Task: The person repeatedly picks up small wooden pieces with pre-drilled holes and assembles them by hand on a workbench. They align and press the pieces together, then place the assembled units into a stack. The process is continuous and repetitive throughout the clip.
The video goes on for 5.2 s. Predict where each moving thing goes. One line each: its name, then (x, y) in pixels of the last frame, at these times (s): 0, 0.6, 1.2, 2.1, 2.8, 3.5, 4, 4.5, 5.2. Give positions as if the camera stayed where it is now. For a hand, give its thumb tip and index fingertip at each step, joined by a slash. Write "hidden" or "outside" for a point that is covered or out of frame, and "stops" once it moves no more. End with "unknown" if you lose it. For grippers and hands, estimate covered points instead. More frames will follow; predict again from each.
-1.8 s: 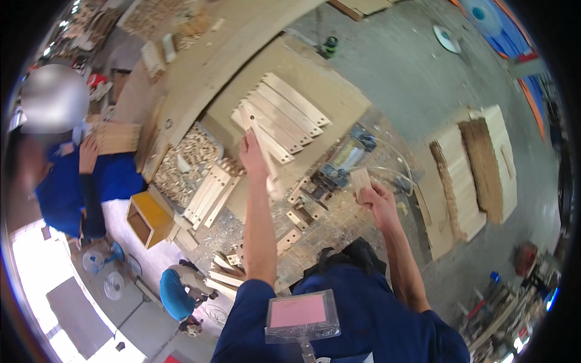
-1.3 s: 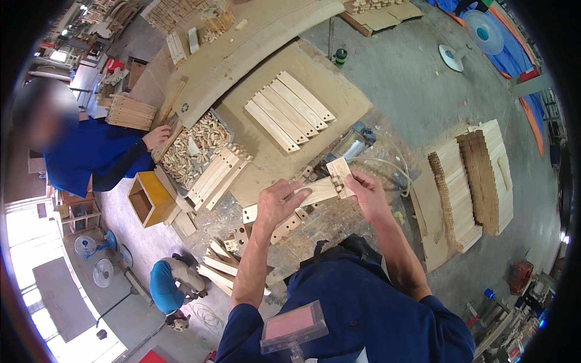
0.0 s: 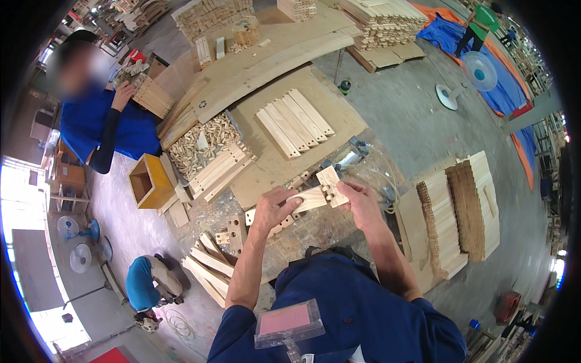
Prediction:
small wooden block: (331, 186) (320, 181) (325, 176) (368, 206) (368, 209) (340, 220) (346, 226) (333, 209) (322, 199)
drilled wooden slat: (288, 205) (283, 200) (285, 199) (267, 138) stops
drilled wooden slat: (230, 180) (230, 180) (230, 180) (230, 180) (230, 183) (270, 194) (273, 217) stops
left hand: (301, 200)/(296, 192) (295, 199)/(290, 185) (297, 198)/(291, 184) (262, 138)/(258, 137) (222, 174)/(217, 168) (284, 188)/(279, 182) (287, 206)/(279, 206) stops
right hand: (341, 184)/(333, 184) (329, 180)/(322, 177) (335, 177)/(326, 174) (375, 206)/(368, 208) (371, 205)/(364, 206) (349, 219)/(343, 219) (353, 228)/(347, 227) (340, 209)/(335, 211) (325, 198)/(323, 198)

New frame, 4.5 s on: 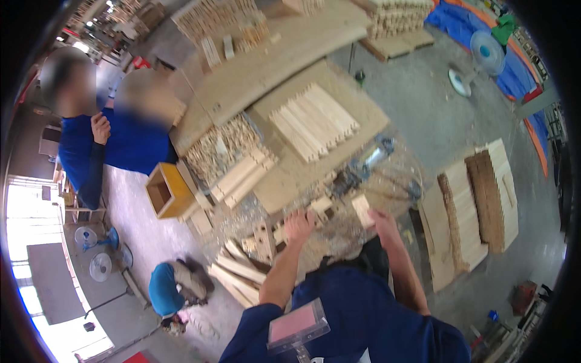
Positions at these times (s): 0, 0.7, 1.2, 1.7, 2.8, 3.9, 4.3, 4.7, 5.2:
small wooden block: (363, 211) (353, 201) (352, 197) (344, 198) (371, 170) (383, 202) (372, 190) (356, 192) (353, 192)
drilled wooden slat: (301, 219) (304, 219) (310, 219) (303, 218) (297, 136) stops
drilled wooden slat: (250, 182) (250, 182) (250, 182) (250, 182) (250, 182) (304, 220) (303, 221) (304, 218) (309, 210)
left hand: (312, 210)/(304, 211) (314, 209)/(307, 211) (323, 212)/(312, 217) (315, 209)/(308, 211) (278, 164)/(272, 162) (312, 210)/(306, 214) (311, 211)/(305, 215) (314, 202)/(307, 212) (322, 197)/(311, 205)
right hand: (371, 211)/(365, 212) (356, 200)/(352, 199) (357, 199)/(353, 195) (349, 199)/(343, 196) (374, 172)/(369, 171) (387, 203)/(382, 201) (375, 190)/(371, 190) (359, 192)/(357, 190) (357, 193)/(352, 191)

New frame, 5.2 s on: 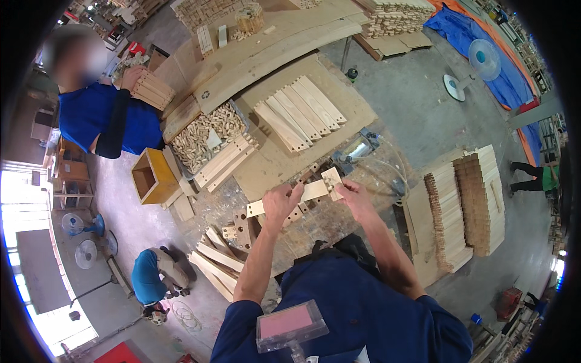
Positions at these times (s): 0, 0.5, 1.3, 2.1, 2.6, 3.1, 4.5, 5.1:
small wooden block: (333, 183) (352, 155) (288, 121) (361, 140) (367, 177) (365, 172) (325, 192) (351, 162)
drilled wooden slat: (288, 199) (315, 139) (285, 120) (289, 121) (289, 121) (289, 121) (289, 121) hidden
drilled wooden slat: (231, 169) (231, 169) (231, 169) (265, 164) (280, 207) (286, 210) (284, 210) (306, 131)
left hand: (302, 186)/(290, 195) (317, 132)/(303, 126) (277, 129)/(271, 127) (274, 165)/(273, 154) (283, 193)/(281, 199) (288, 199)/(285, 204) (294, 199)/(282, 208) (314, 123)/(295, 116)
right hand: (337, 184)/(332, 182) (355, 154)/(350, 154) (294, 121)/(293, 123) (362, 140)/(360, 139) (372, 176)/(371, 172) (368, 172)/(365, 171) (327, 191)/(324, 193) (356, 162)/(350, 162)

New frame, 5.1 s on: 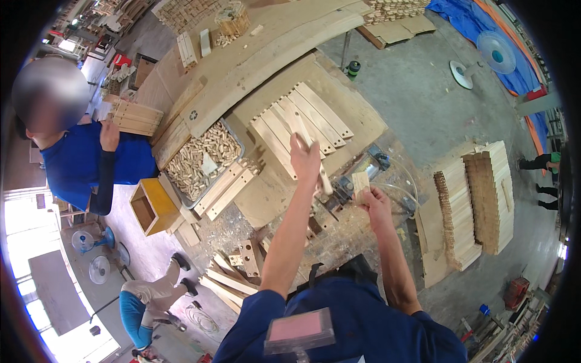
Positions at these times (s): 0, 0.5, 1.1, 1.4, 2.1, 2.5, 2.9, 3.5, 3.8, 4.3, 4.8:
small wooden block: (361, 187) (307, 128) (360, 172) (388, 207) (384, 223) (394, 231) (396, 243) (391, 237) (393, 241) (384, 233) (367, 219)
drilled wooden slat: (311, 154) (304, 132) hidden hidden hidden hidden hidden hidden hidden hidden hidden
drilled wooden slat: (231, 194) (231, 194) (256, 190) (268, 188) (270, 206) (279, 211) (291, 230) (291, 221) (291, 232) stops
left hand: (319, 146)/(298, 136) (286, 146)/(271, 149) (242, 173)/(230, 167) (268, 203)/(262, 182) (284, 212)/(276, 191) (298, 208)/(282, 193) (310, 218)/(300, 218) (312, 219)/(305, 203) (304, 226)/(297, 214) (302, 225)/(296, 225) (301, 227)/(295, 226)
right hand: (366, 188)/(360, 187) (312, 129)/(313, 132) (365, 174)/(365, 175) (387, 208)/(384, 203) (386, 226)/(384, 220) (394, 236)/(392, 232) (398, 244)/(396, 239) (393, 238)/(389, 235) (396, 243)/(393, 238) (387, 236)/(384, 231) (371, 220)/(367, 218)

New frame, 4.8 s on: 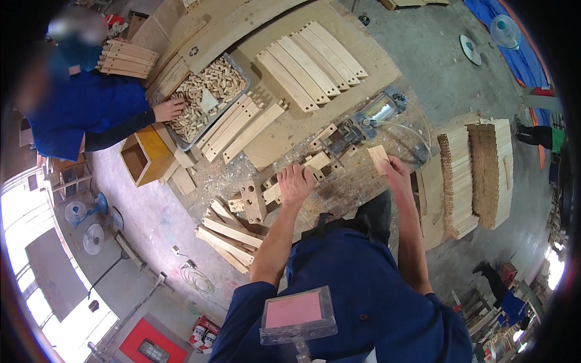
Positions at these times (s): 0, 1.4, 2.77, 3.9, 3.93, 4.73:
small wooden block: (379, 160) (364, 127) (397, 109) (370, 142) (365, 143) (341, 150)
drilled wooden slat: (296, 178) (309, 159) (286, 83) stops
drilled wooden slat: (253, 132) (253, 132) (291, 155) (296, 179) (296, 179) (298, 173)
left hand: (308, 169)/(300, 168) (318, 140)/(310, 141) (308, 151)/(296, 136) (305, 168)/(299, 173) (305, 168)/(298, 172) (311, 159)/(301, 165)
right hand: (384, 161)/(379, 159) (368, 128)/(362, 126) (401, 107)/(396, 106) (373, 142)/(368, 138) (369, 143)/(364, 140) (345, 150)/(340, 148)

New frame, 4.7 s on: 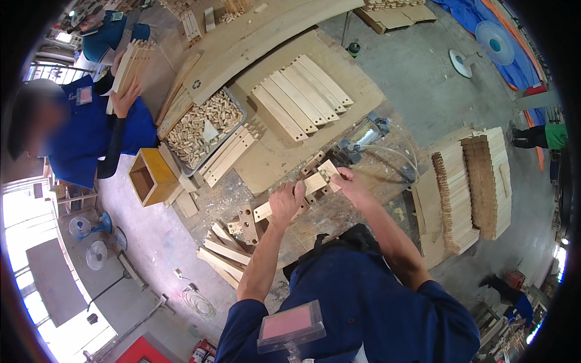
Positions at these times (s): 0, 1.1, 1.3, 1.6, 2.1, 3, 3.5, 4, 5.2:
small wooden block: (330, 175) (336, 91) (344, 86) (354, 144) (387, 175) (368, 187) (369, 195) (366, 199) (372, 201)
drilled wooden slat: (290, 197) (322, 82) (324, 81) (324, 81) (324, 81) (324, 81) (324, 81) (324, 81) hidden
drilled wooden slat: hidden hidden hidden hidden (249, 179) (290, 198) (281, 207) (278, 187) (292, 207)
left hand: (301, 184)/(293, 190) (280, 151)/(269, 142) (269, 178)/(260, 170) (262, 194)/(257, 183) (267, 176)/(264, 166) (294, 181)/(291, 175) (287, 182)/(287, 184) (287, 173)/(284, 168) (331, 198)/(313, 179)
right hand: (332, 175)/(329, 174) (330, 83)/(330, 83) (346, 84)/(344, 84) (354, 142)/(352, 141) (389, 173)/(383, 170) (368, 187)/(364, 185) (370, 197)/(365, 193) (370, 201)/(367, 194) (372, 204)/(370, 201)

